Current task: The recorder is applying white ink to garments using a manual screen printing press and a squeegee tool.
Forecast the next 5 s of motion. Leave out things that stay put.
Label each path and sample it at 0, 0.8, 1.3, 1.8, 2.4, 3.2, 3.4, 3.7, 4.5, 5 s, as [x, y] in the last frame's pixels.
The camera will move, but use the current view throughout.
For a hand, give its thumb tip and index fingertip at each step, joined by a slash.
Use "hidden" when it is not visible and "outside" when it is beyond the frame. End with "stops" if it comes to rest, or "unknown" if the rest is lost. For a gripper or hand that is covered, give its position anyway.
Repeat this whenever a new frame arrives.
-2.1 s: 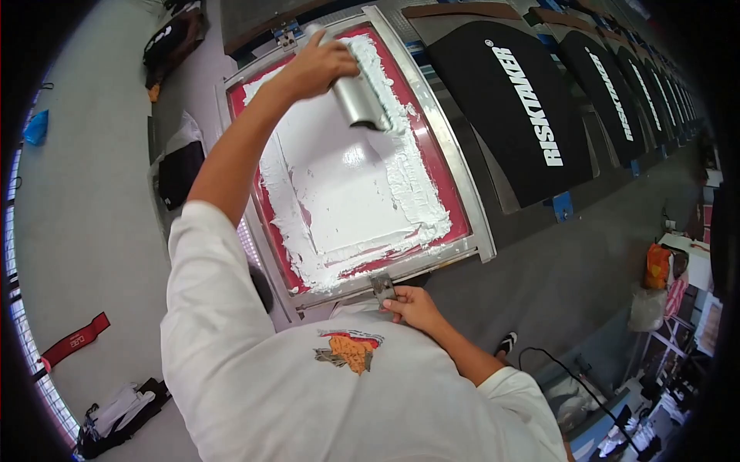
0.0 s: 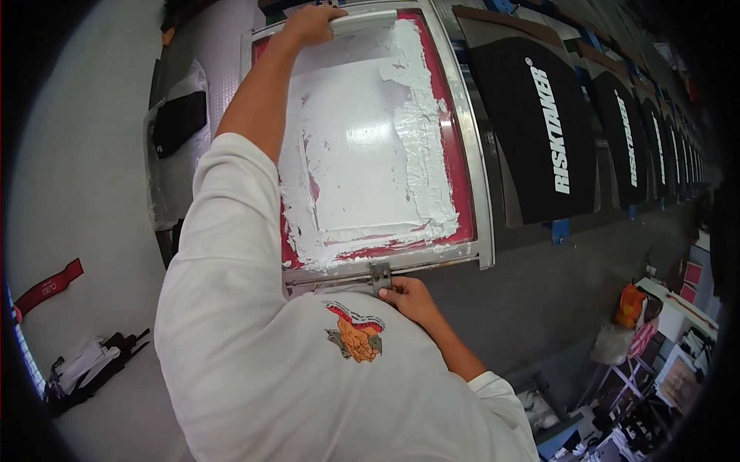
aluminium squeegee: [347, 23] [349, 139] [349, 126] [370, 238] [340, 58] [347, 109] [374, 249] [341, 66] [338, 35] [375, 249]
left hand: [335, 32]/[344, 21] [329, 155]/[347, 128] [337, 126]/[358, 108] [350, 242]/[367, 222] [301, 67]/[301, 62] [301, 130]/[297, 120] [324, 257]/[332, 247] [295, 83]/[299, 76] [330, 47]/[330, 31] [362, 257]/[369, 244]
right hand: [381, 292]/[384, 296] [378, 280]/[378, 280] [381, 284]/[383, 284] [407, 224]/[407, 205] [395, 55]/[391, 46] [410, 113]/[408, 96] [434, 242]/[419, 229] [399, 63]/[387, 52] [379, 292]/[383, 288] [374, 270]/[377, 266]

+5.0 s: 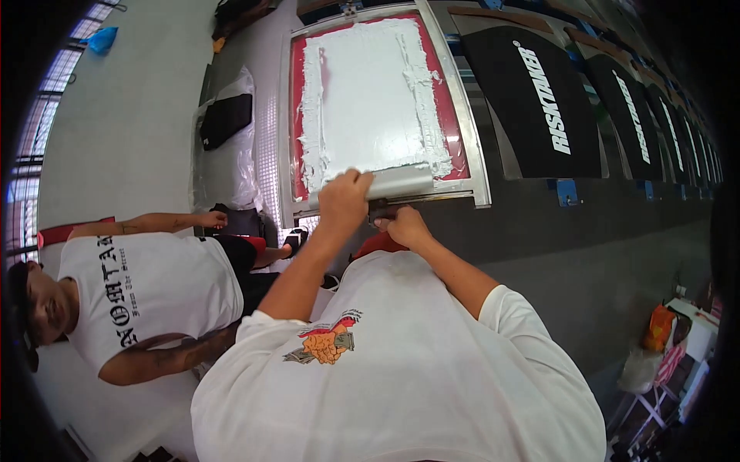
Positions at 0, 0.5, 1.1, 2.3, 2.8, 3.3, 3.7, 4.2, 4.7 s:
aluminium squeegee: [372, 186] [296, 136] [305, 105] outside [410, 101] [412, 162] [393, 19] [412, 120] [415, 168]
metal-framed red printing screen: [375, 106] [368, 111] [414, 88] [411, 82] [418, 73] [408, 68] stops
left hand: [360, 193]/[367, 180] [294, 132]/[292, 138] [299, 103]/[300, 108] [382, 5]/outside [372, 108]/[395, 89] [355, 171]/[364, 153] [359, 28]/[360, 25] [361, 128]/[367, 119] [354, 169]/[366, 157]
right hand: [376, 221]/[381, 221] [476, 162]/[490, 164] [536, 156]/[524, 173] [425, 239]/[427, 242] [432, 217]/[439, 222] [469, 160]/[467, 156] [437, 18]/[436, 17] [471, 121]/[459, 108] [482, 172]/[464, 153]

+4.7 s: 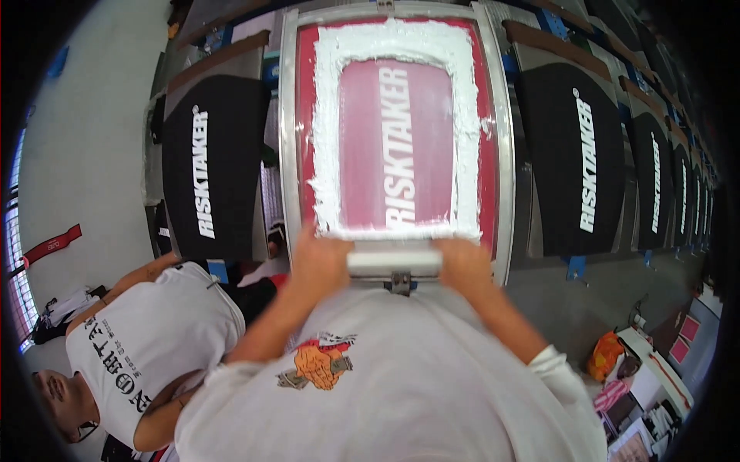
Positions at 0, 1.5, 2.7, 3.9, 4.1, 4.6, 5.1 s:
aluminium squeegee: [391, 259] [394, 221] [467, 156] [578, 71] [577, 120] [614, 185] [592, 235]
metal-framed red printing screen: [397, 136] [400, 136] [555, 168] [542, 150] [551, 157] [571, 155] [576, 151]
left hand: [339, 258]/[349, 247] [379, 223]/[390, 212] [472, 159]/[456, 149] [565, 76]/[569, 64] [564, 117]/[577, 111] [598, 200]/[612, 175] [580, 242]/[590, 228]
right hand: [447, 260]/[434, 244] [392, 280]/[396, 277] [604, 244]/[586, 247] [550, 288]/[546, 281] [551, 292]/[544, 281] [557, 275]/[552, 271] [559, 276]/[555, 274]

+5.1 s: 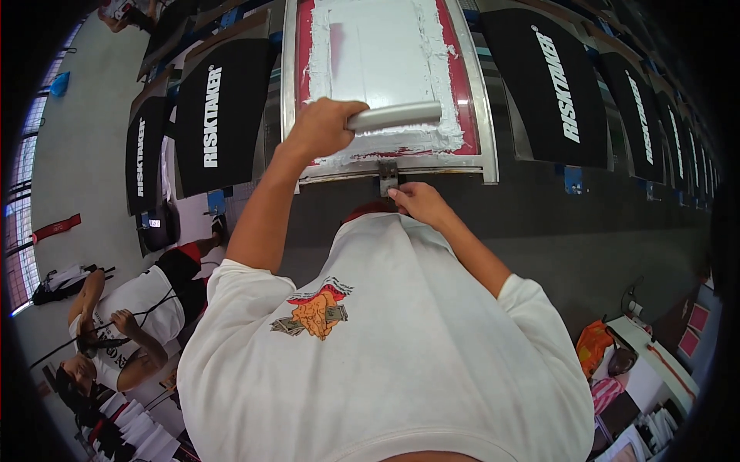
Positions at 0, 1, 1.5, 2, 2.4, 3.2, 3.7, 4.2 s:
aluminium squeegee: [373, 119] [373, 59] [373, 14] [378, 77] outside [381, 100] [316, 91] [327, 89]
metal-framed red printing screen: [383, 60] [381, 73] [381, 73] [381, 73] [381, 73] [384, 76] [382, 76] [421, 80]
left hand: [346, 128]/[366, 112] [334, 68]/[332, 60] [341, 22]/[342, 16] [338, 84]/[343, 79] [374, 5]/outside [368, 100]/[381, 92] [319, 89]/[308, 85] [324, 86]/[320, 86]
right hand: [392, 195]/[397, 197] [423, 62]/[419, 52] [416, 15]/[413, 13] [424, 75]/[418, 73] [402, 1]/outside [389, 197]/[395, 194] [413, 182]/[422, 184] [528, 143]/[518, 156]

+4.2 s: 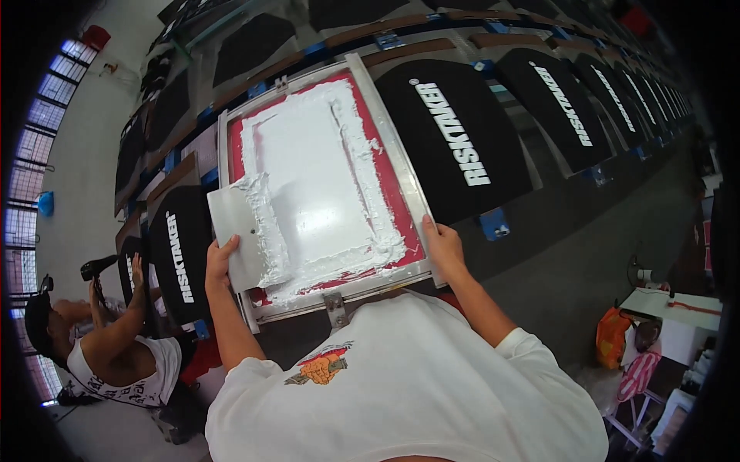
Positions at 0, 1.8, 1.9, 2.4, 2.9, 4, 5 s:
aluminium squeegee: [243, 233] [465, 162] [474, 176] [483, 187] [427, 109] [486, 205] [407, 60]
metal-framed red printing screen: [324, 188] [426, 135] [425, 136] [440, 132] [440, 132] [440, 132] [431, 140]
left hand: [237, 235]/[238, 230] [451, 173]/[459, 157] [459, 187]/[467, 170] [458, 200]/[463, 186] [398, 116]/[400, 112] [452, 210]/[456, 201] [405, 69]/[402, 57]
right hand: [424, 216]/[426, 229] [484, 237]/[483, 239] [482, 237]/[482, 238] [514, 170]/[514, 157] [456, 98]/[451, 98] [514, 190]/[504, 183] [485, 252]/[483, 259]

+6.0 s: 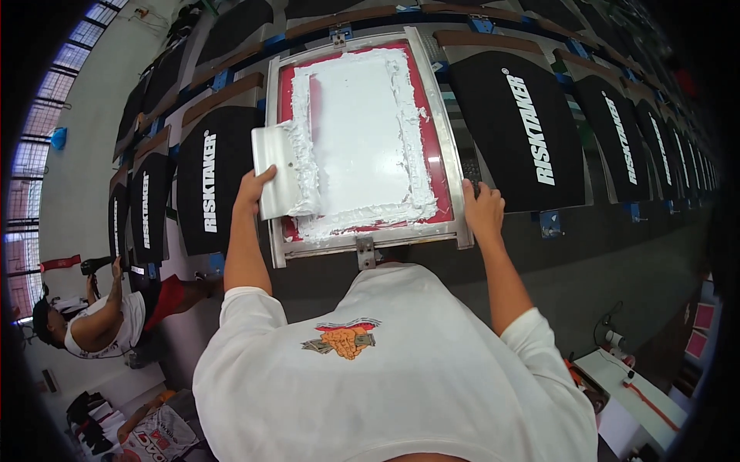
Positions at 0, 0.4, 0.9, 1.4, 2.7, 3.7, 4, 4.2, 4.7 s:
aluminium squeegee: [279, 171] [309, 164] [450, 133] [474, 101] [534, 199] [511, 105] [521, 139] [546, 205] [507, 52]
metal-framed red printing screen: [361, 141] [406, 139] [519, 133] stops
left hand: [277, 168]/[276, 169] [306, 161]/[304, 159] [455, 130]/[441, 131] [481, 106]/[467, 99] [507, 203]/[509, 194] [482, 110]/[482, 97] [493, 139]/[487, 132] [515, 211]/[518, 205] [487, 57]/[483, 50]
right hand: [459, 183]/[475, 185] [505, 191]/[493, 202] [589, 177]/[578, 192] [587, 202]/[583, 202] [559, 197]/[557, 192] [543, 110]/[533, 99] [554, 148]/[543, 136] [571, 202]/[566, 195] [529, 64]/[525, 47]

